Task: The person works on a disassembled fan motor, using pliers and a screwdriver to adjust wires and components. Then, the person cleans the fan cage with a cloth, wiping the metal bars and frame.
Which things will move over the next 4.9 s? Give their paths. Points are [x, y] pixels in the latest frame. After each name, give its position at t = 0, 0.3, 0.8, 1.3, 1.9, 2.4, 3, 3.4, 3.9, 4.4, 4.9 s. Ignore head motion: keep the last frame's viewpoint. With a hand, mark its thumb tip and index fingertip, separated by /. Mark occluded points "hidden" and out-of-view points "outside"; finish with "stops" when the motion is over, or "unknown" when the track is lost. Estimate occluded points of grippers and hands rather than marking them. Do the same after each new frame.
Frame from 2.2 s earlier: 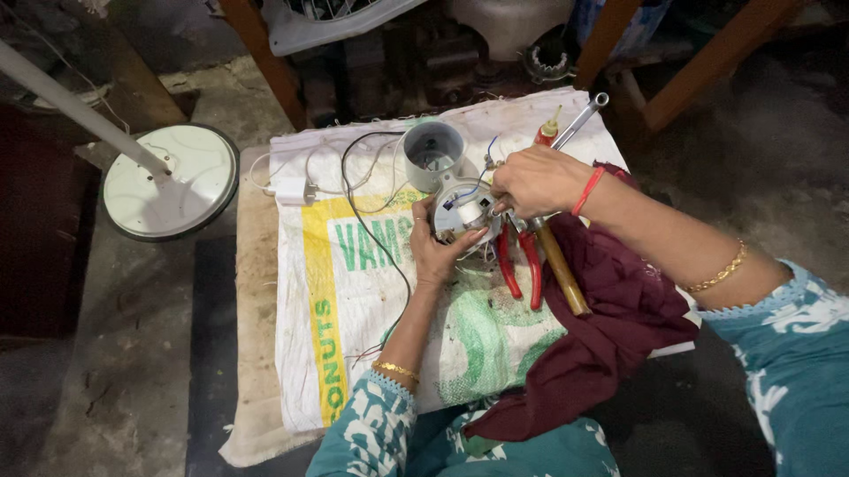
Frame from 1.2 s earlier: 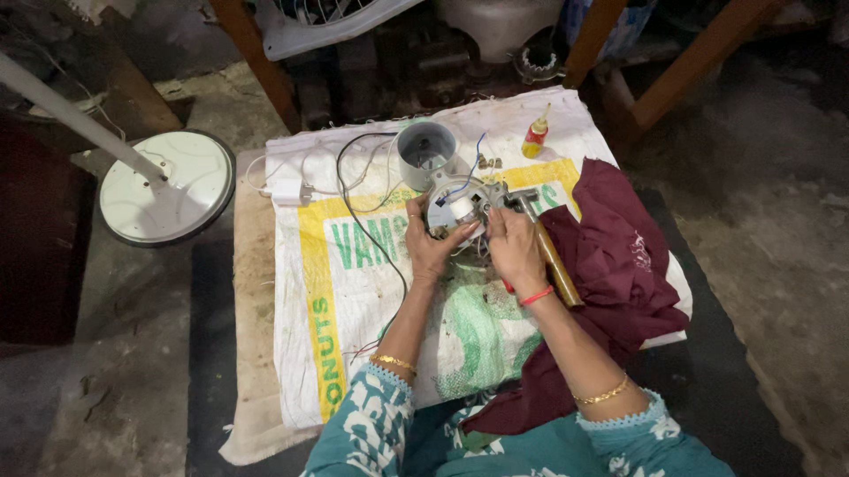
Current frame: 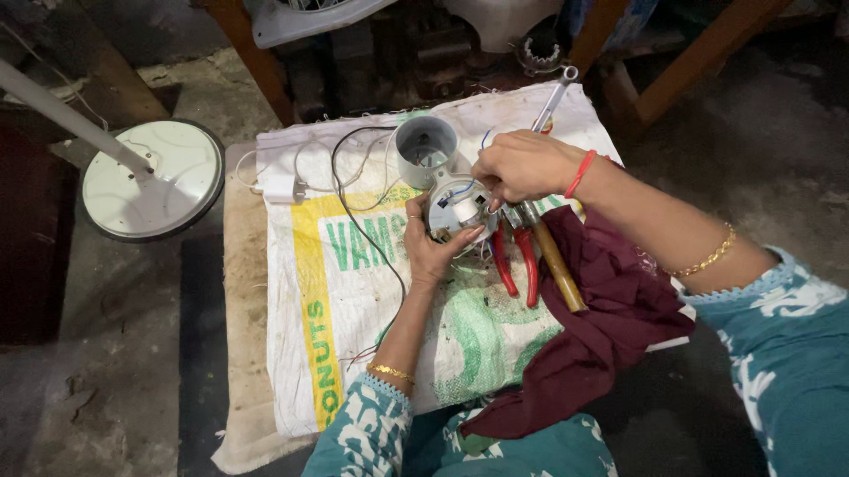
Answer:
silver ring spanner: [533, 136] [553, 157] [556, 243] [554, 237] [560, 171] [566, 221] [545, 243] [566, 182] [537, 140] [567, 200] [564, 196]
right hand: [497, 203]/[499, 190] [505, 202]/[508, 193] [503, 214]/[520, 219] [524, 210]/[524, 219] [497, 204]/[506, 192] [507, 210]/[516, 204] [518, 211]/[524, 225] [508, 208]/[509, 199] [498, 203]/[500, 194] [503, 206]/[511, 198] [495, 214]/[508, 224]

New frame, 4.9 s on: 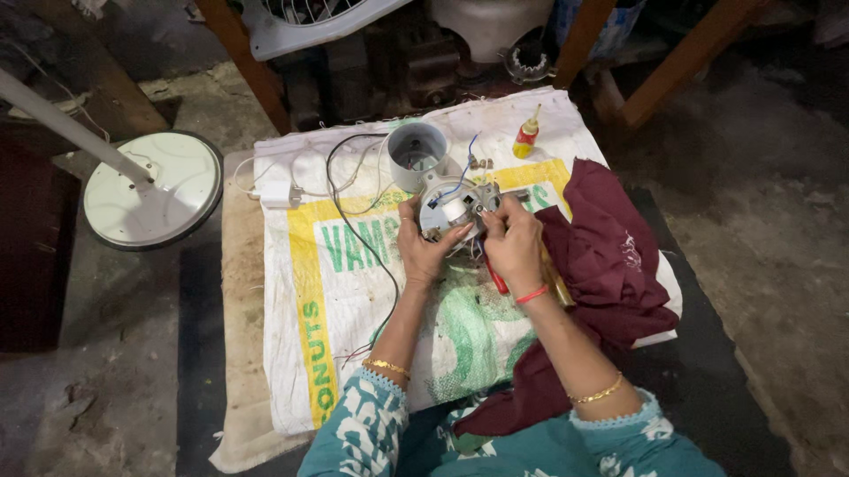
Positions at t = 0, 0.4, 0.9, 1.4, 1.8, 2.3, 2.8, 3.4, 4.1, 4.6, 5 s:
silver ring spanner: [550, 191] [548, 188] [545, 184] [533, 150] [528, 143] [525, 143] [539, 155] [548, 229] [546, 201] [544, 181] [547, 168]
right hand: [486, 212]/[499, 221] [492, 215]/[496, 222] [489, 204]/[494, 196] [486, 205]/[486, 197] [492, 198]/[489, 193] [495, 194]/[491, 187] [502, 199]/[486, 193] [495, 210]/[507, 210] [515, 205]/[525, 214] [495, 203]/[500, 191] [491, 201]/[496, 191]

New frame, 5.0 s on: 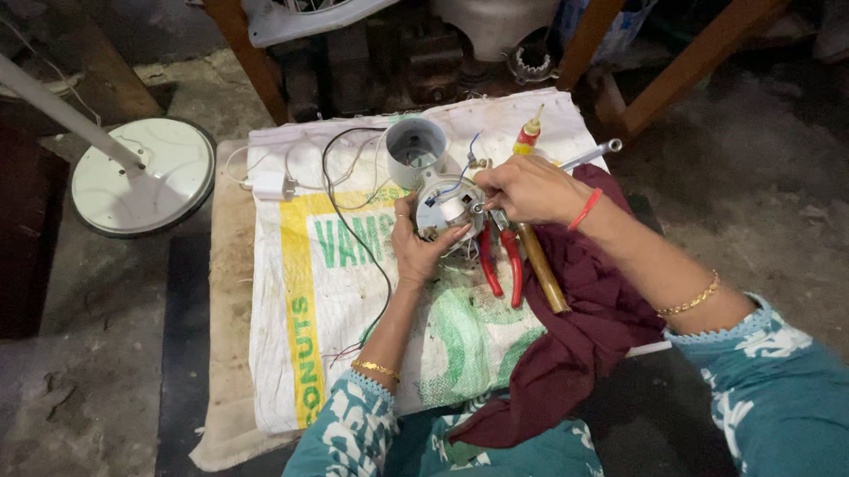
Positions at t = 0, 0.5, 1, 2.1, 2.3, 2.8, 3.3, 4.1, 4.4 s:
round metal fan motor with wires: [450, 211] [451, 213] [448, 216] [448, 217] [451, 220] [449, 225] [446, 214] [430, 207] [433, 210]
silver ring spanner: [548, 175] [551, 216] hidden [561, 231] stops
left hand: [465, 230]/[421, 196] [470, 234]/[423, 199] [468, 234]/[421, 200] [440, 218]/[419, 187] [440, 234]/[432, 197] [432, 233]/[432, 205] [422, 226]/[422, 213] [404, 216]/[421, 209] [406, 221]/[416, 214]
right hand: [488, 206]/[494, 195] [495, 213]/[507, 207] [483, 218]/[496, 227] [527, 201]/[534, 200] [526, 200]/[535, 199] [527, 200]/[535, 200] [528, 190]/[538, 187] [455, 261]/[510, 200] [491, 245]/[483, 227]

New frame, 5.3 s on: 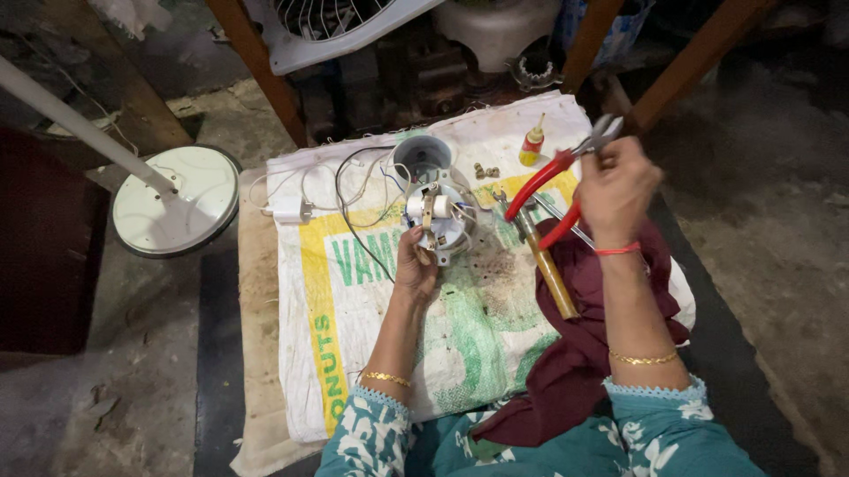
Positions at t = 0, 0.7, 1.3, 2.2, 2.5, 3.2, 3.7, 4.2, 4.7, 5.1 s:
round metal fan motor with wires: [439, 217] [439, 210] [447, 217] [453, 223] [456, 224] [456, 224] [460, 227] [456, 225] [457, 225] [446, 218]
red-handled pliers: [565, 172] [556, 211] stops
left hand: [417, 233]/[425, 226] [420, 225]/[433, 219] [428, 230]/[440, 223] [443, 237]/[438, 222] [444, 237]/[440, 218] [442, 236]/[441, 219] [447, 238]/[442, 219] [447, 239]/[441, 220] [446, 237]/[440, 221] [431, 228]/[434, 229]
right hand: [590, 150]/[599, 157] [523, 199]/[530, 196] [503, 231]/[505, 231] [514, 175]/[512, 170] [495, 175]/[503, 177] [571, 195]/[529, 187] [569, 232]/[549, 245] [541, 232]/[529, 199] [545, 204]/[553, 180] [572, 223]/[541, 222]

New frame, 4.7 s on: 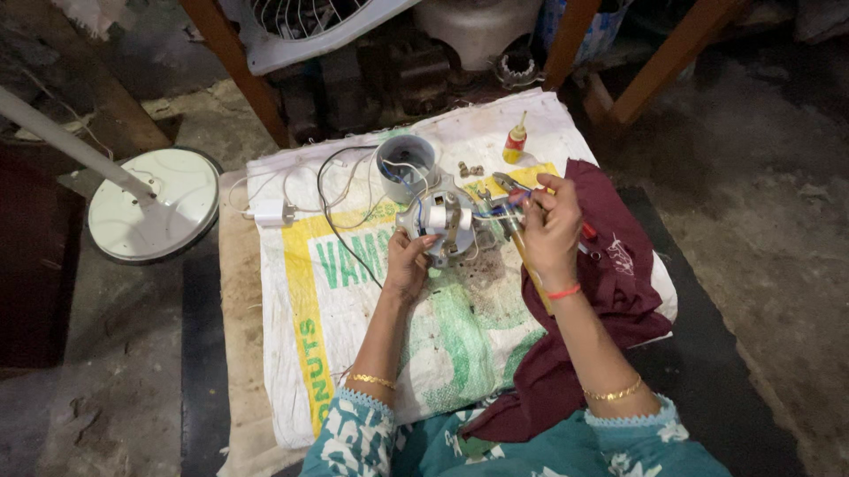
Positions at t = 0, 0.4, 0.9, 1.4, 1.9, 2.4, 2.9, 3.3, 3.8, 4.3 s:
round metal fan motor with wires: [442, 224] [430, 217] [425, 214] [425, 212] [428, 212] [438, 221] [441, 221] [439, 220] [448, 219] [469, 226]
left hand: [431, 237]/[425, 220] [416, 228]/[419, 229] [410, 230]/[419, 225] [412, 229]/[427, 221] [415, 232]/[426, 226] [430, 232]/[420, 222] [432, 233]/[422, 221] [439, 236]/[423, 219] [450, 239]/[425, 222] [461, 238]/[431, 228]
right hand: [529, 201]/[536, 177] [555, 220]/[525, 219] [465, 256]/[463, 248] [498, 260]/[491, 250] [488, 267]/[487, 257] [501, 269]/[497, 275] [493, 264]/[494, 273] [490, 267]/[494, 275] [490, 267]/[497, 277] [482, 274]/[489, 281]

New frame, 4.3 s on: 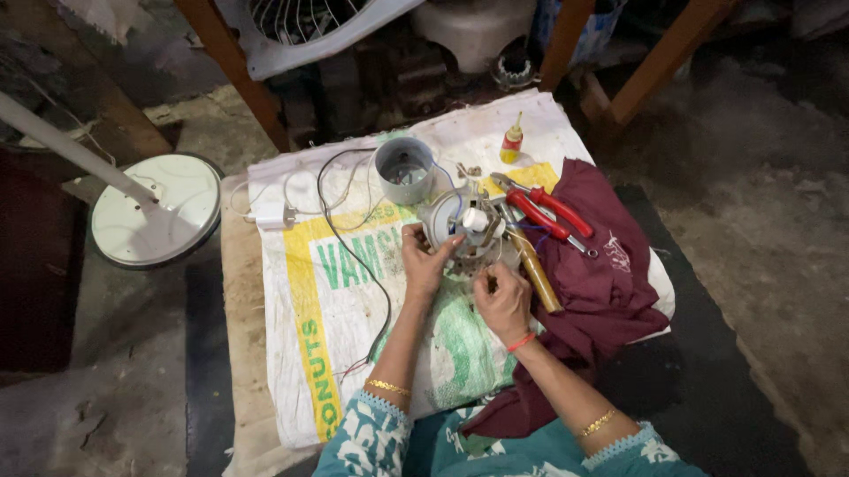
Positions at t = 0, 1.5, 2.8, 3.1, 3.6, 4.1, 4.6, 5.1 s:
left hand: [459, 239]/[429, 230] [443, 152]/[458, 153] [489, 189]/[480, 152] [460, 224]/[428, 199] [429, 230]/[410, 220] [441, 227]/[426, 217] [386, 213]/[363, 209] [397, 194]/[393, 182]
right hand: [480, 274]/[487, 281] [557, 197]/[563, 218] stops

